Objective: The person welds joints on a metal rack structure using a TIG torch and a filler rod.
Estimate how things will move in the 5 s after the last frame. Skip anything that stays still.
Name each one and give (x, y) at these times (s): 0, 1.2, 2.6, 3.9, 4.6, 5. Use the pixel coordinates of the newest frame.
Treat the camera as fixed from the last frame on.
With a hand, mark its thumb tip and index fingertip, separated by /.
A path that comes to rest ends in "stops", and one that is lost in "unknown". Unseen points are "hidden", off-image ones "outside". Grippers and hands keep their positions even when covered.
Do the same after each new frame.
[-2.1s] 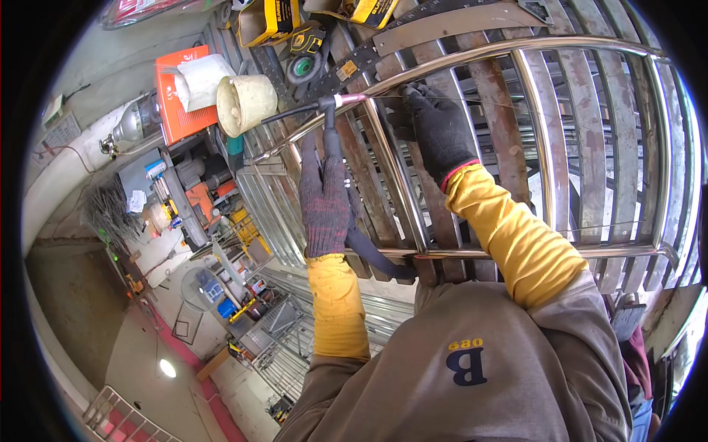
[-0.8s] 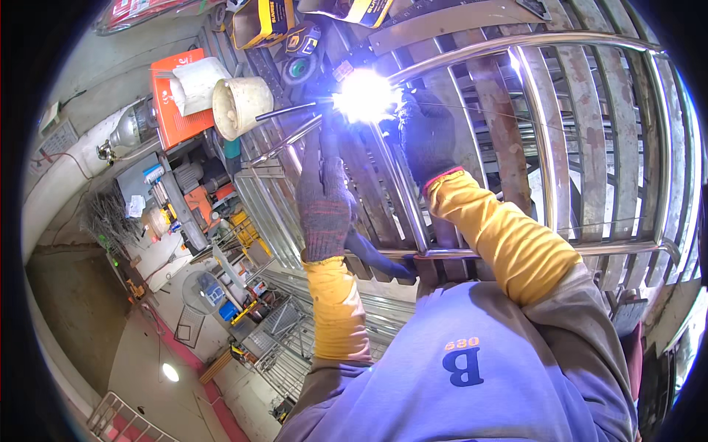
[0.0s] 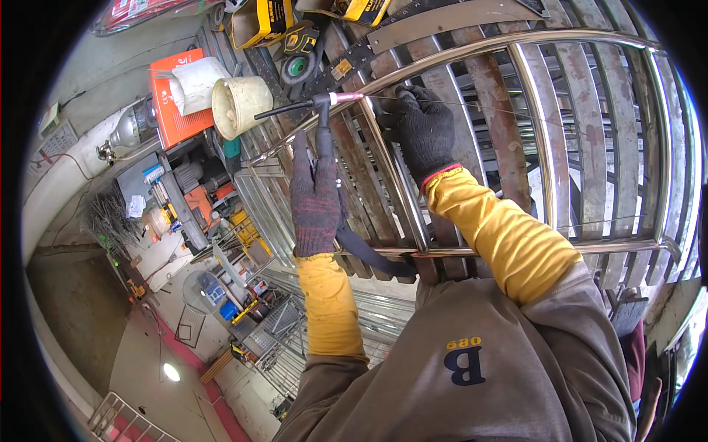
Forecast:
left hand: (330, 161)/(301, 135) (331, 160)/(308, 135) (333, 161)/(311, 137) (333, 160)/(307, 128) (336, 156)/(313, 126) (336, 154)/(311, 122)

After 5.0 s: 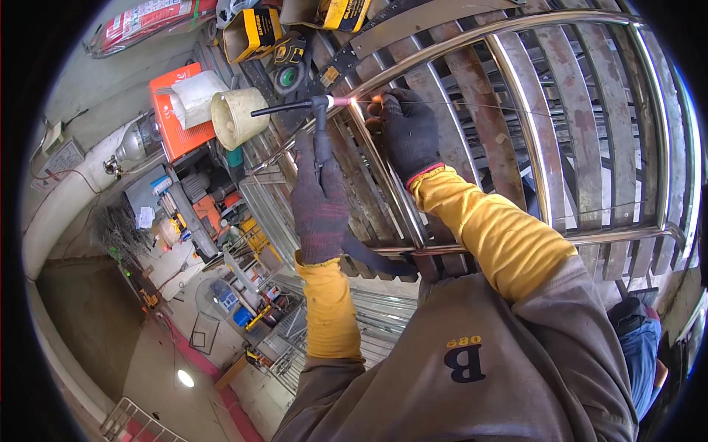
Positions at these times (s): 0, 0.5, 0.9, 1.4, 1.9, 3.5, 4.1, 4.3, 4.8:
left hand: (328, 160)/(303, 131) (323, 161)/(296, 138) (324, 164)/(301, 140) (327, 162)/(304, 147) (327, 164)/(298, 139) (354, 164)/(320, 143) (337, 168)/(306, 147) (340, 166)/(307, 147) (347, 166)/(309, 150)

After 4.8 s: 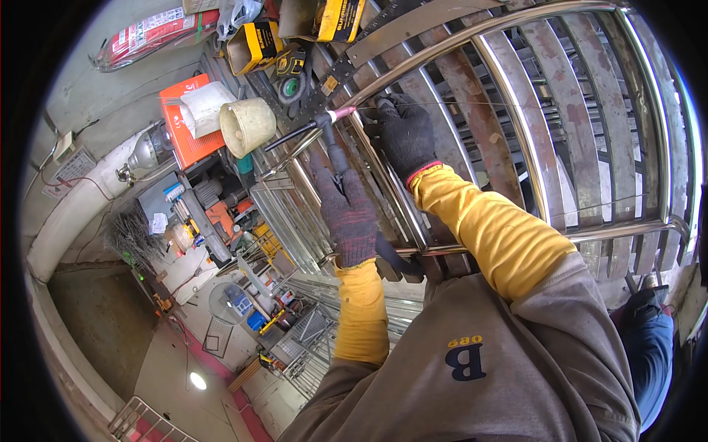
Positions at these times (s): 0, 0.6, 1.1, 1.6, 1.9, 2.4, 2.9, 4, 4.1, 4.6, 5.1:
TIG welding torch with pink nozzle: (330, 138) (331, 137) (342, 138) (334, 140) (306, 178) (337, 174) (349, 175) (343, 165) (341, 165) (334, 228) (440, 224)
thin metal filler rod: (447, 104) (448, 103) (448, 103) (464, 97) (486, 85) (475, 95) (473, 97) (465, 74) (461, 70) hidden hidden
left hand: (349, 171)/(313, 157) (352, 171)/(315, 153) (366, 171)/(331, 151) (354, 172)/(310, 163) (327, 198)/(341, 198) (361, 195)/(364, 195) (369, 198)/(371, 196) (368, 186)/(370, 186) (366, 185)/(368, 184) (345, 247)/(364, 247) (455, 278)/(441, 246)
right hand: (379, 104)/(375, 105) (378, 104)/(373, 105) (379, 102)/(372, 102) (407, 94)/(392, 91) (455, 82)/(435, 72) (443, 116)/(436, 122) (439, 117)/(443, 130) (445, 100)/(444, 107) (440, 98)/(439, 105) (605, 190)/(598, 178) (642, 194)/(635, 172)

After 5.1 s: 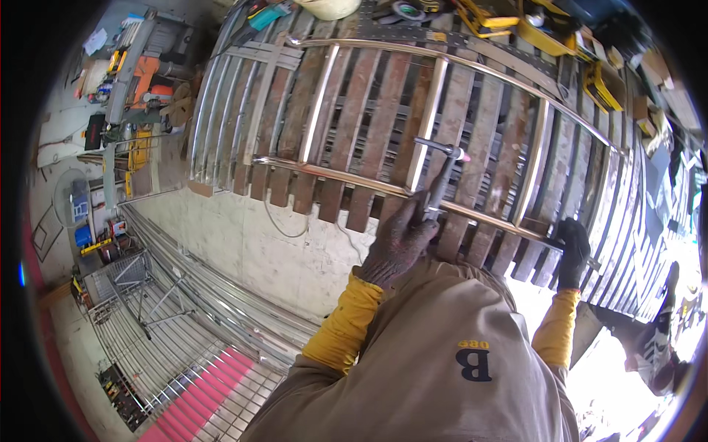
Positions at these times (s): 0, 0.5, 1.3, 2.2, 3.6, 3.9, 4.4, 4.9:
TIG welding torch with pink nozzle: (446, 171) (441, 192) (468, 204) (482, 202) stops
left hand: (432, 226)/(426, 195) (425, 229)/(414, 195) (452, 229)/(444, 197) (465, 219)/(462, 191) (464, 220)/(468, 192) (462, 219)/(467, 189) (462, 219)/(463, 190) (462, 221)/(463, 194)
right hand: (570, 230)/(567, 219) (567, 238)/(545, 219) (524, 248)/(521, 235) (519, 250)/(518, 238) stops

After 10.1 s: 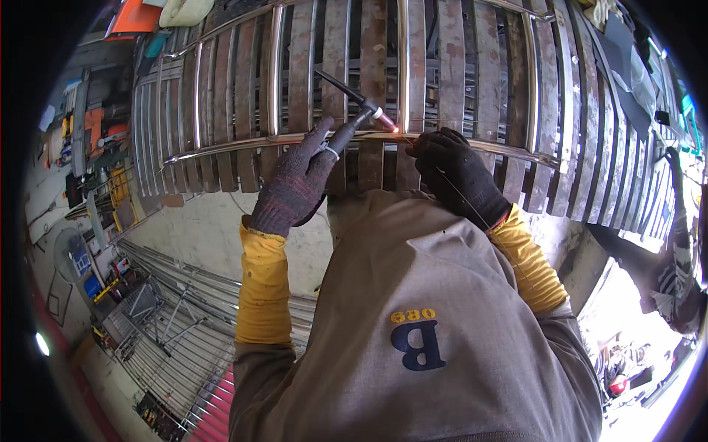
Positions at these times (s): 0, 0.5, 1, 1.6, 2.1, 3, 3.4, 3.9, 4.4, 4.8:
TIG welding torch with pink nozzle: (354, 123) (354, 123) (355, 124) (310, 73) (330, 92) (336, 107) (351, 130) stops
thin metal filler rod: (456, 191) (456, 194) (458, 192) (453, 190) (444, 183) (466, 202) (471, 204) stops
left hand: (329, 153)/(328, 124) (327, 155)/(327, 126) (329, 155)/(325, 123) (316, 113)/(309, 104) (298, 115)/(321, 100) (317, 146)/(314, 118) (331, 165)/(324, 131) (330, 162)/(326, 126) (336, 159)/(334, 127) (328, 161)/(324, 123)
right hand: (424, 166)/(414, 152) (422, 167)/(415, 155) (423, 168)/(413, 156) (432, 175)/(428, 155) (432, 165)/(442, 165) (436, 177)/(424, 149) (436, 182)/(421, 148) (431, 176)/(422, 156) (433, 175)/(424, 156) (435, 172)/(424, 150)

